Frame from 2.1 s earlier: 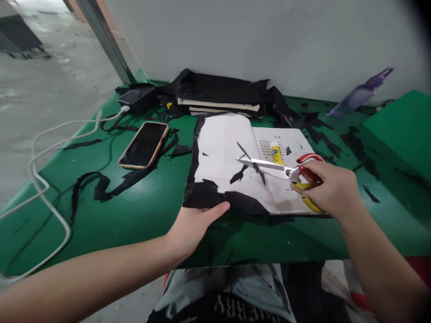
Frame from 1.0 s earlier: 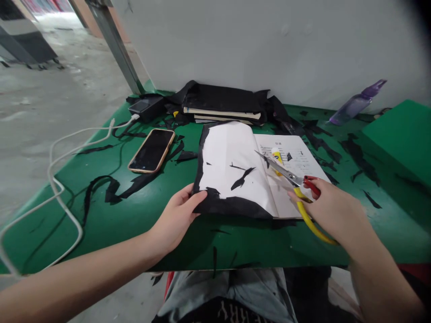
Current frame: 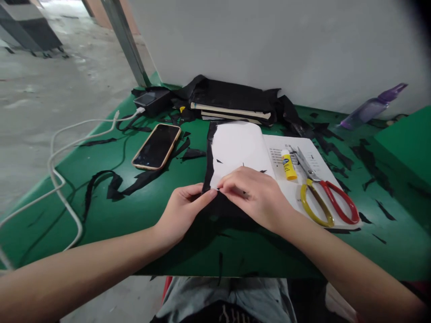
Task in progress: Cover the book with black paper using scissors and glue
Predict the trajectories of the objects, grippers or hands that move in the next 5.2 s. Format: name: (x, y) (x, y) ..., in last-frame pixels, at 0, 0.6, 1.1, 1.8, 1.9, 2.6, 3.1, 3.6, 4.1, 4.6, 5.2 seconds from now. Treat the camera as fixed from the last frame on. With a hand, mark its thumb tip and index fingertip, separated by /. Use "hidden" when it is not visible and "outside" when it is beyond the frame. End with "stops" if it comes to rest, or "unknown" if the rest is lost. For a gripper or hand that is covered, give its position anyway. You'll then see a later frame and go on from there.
left hand: (217, 193)/(218, 200) (219, 194)/(215, 204) (219, 193)/(214, 203) (218, 191)/(215, 202) (218, 190)/(215, 202) (218, 190)/(212, 200) (211, 193)/(213, 189) (216, 202)/(217, 200) (217, 200)/(217, 202) (217, 199)/(221, 198) (218, 197)/(217, 202)
right hand: (228, 191)/(227, 194) (227, 193)/(225, 198) (229, 193)/(224, 200) (230, 191)/(228, 196) (229, 192)/(227, 196) (228, 191)/(225, 186) (243, 199)/(236, 191) (240, 205)/(232, 200) (232, 213)/(228, 203) stops

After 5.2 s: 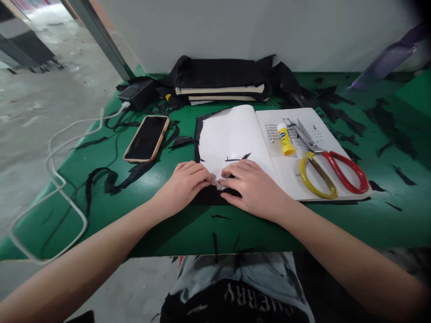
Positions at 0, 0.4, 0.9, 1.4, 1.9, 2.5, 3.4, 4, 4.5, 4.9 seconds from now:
scissors with red and yellow handles: (315, 149) (315, 149) (315, 149) (315, 149) (315, 149) (312, 146) (315, 146) (315, 158) (293, 174) (270, 199)
left hand: (207, 180)/(208, 186) (210, 184)/(214, 184) (212, 184)/(214, 185) (212, 183)/(213, 187) (213, 184)/(217, 182) (215, 187)/(216, 188) (210, 187)/(210, 188) stops
right hand: (223, 194)/(220, 187) (224, 194)/(219, 185) (223, 195)/(220, 185) (222, 198)/(221, 186) (222, 199)/(221, 186) (312, 157)/(320, 145) (314, 162)/(338, 159) (323, 185)/(335, 162) (298, 205)/(311, 175) (284, 223)/(292, 200)

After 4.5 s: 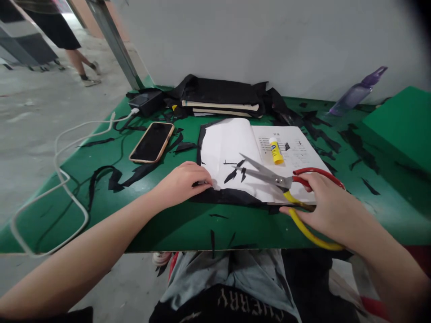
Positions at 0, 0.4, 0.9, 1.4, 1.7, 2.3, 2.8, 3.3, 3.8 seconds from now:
scissors with red and yellow handles: (281, 182) (262, 205) (248, 210) (245, 209) (244, 212) (242, 212) (241, 212) (243, 212) (239, 207)
right hand: (285, 205)/(295, 181) (273, 221)/(280, 201) (257, 227)/(269, 208) (252, 227)/(266, 210) (249, 230)/(267, 218) (244, 230)/(263, 224) (246, 229)/(264, 226) (241, 242)/(264, 221) (245, 228)/(262, 221)

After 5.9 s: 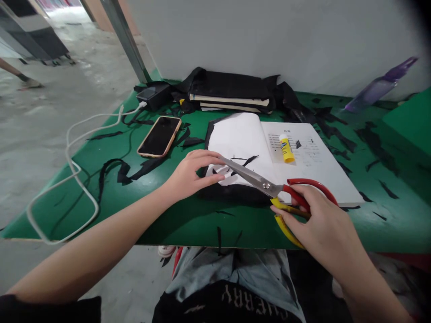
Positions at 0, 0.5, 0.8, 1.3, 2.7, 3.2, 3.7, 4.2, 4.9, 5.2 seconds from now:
scissors with red and yellow handles: (271, 188) (268, 187) (269, 190) (269, 190) (301, 188) (299, 190) (285, 194) (271, 209) (273, 208) (308, 192)
left hand: (223, 176)/(224, 166) (201, 152)/(203, 148) (199, 155)/(202, 156) (222, 178)/(223, 178) (218, 179)/(218, 173) (213, 169)/(217, 167) (216, 173)/(215, 174) (213, 168)/(213, 171) (183, 150)/(190, 148) (221, 211)/(232, 203)
right hand: (277, 208)/(288, 190) (281, 202)/(290, 186) (289, 202)/(294, 191) (293, 200)/(295, 190) (308, 206)/(325, 189) (308, 207)/(322, 191) (302, 210)/(311, 193) (293, 228)/(289, 212) (294, 226)/(293, 206) (319, 213)/(334, 195)

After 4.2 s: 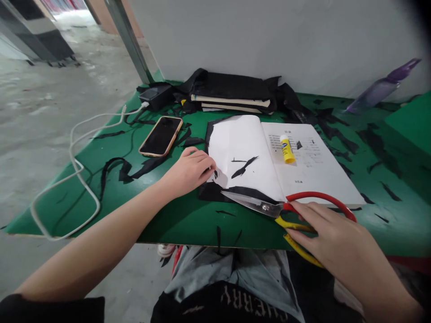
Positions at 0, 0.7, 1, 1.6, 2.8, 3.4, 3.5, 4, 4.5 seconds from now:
scissors with red and yellow handles: (271, 209) (272, 208) (308, 192) (299, 191) (262, 188) (262, 187) (262, 187) (263, 187) (265, 182)
left hand: (213, 167)/(213, 171) (184, 149)/(191, 148) (221, 210)/(231, 202) (209, 199)/(216, 188) (214, 182)/(213, 169) stops
right hand: (293, 229)/(288, 213) (294, 226)/(293, 206) (318, 213)/(334, 196) (301, 211)/(316, 194) (271, 206)/(279, 186) (271, 204)/(279, 186) (273, 203)/(280, 186) (273, 203)/(280, 187) (273, 199)/(284, 186)

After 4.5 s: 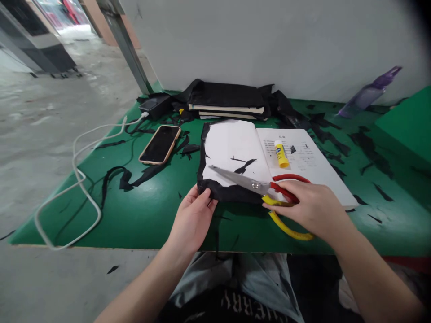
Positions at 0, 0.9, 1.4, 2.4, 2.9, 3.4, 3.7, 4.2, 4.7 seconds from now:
scissors with red and yellow handles: (260, 187) (294, 187) (297, 192) (295, 195) (309, 198) (295, 206) (289, 207) (301, 211) (295, 207)
left hand: (211, 187)/(209, 175) (223, 189)/(219, 196) (226, 187)/(222, 184) (221, 184)/(221, 178) (259, 198)/(256, 191) (241, 192)/(237, 190) (235, 192)/(234, 189) (238, 192)/(237, 189) (237, 192)/(234, 182)
right hand: (268, 204)/(278, 190) (292, 208)/(302, 189) (293, 213)/(311, 194) (298, 214)/(310, 192) (307, 220)/(319, 200) (300, 228)/(310, 207) (297, 228)/(305, 206) (308, 234)/(313, 208) (304, 228)/(304, 203)

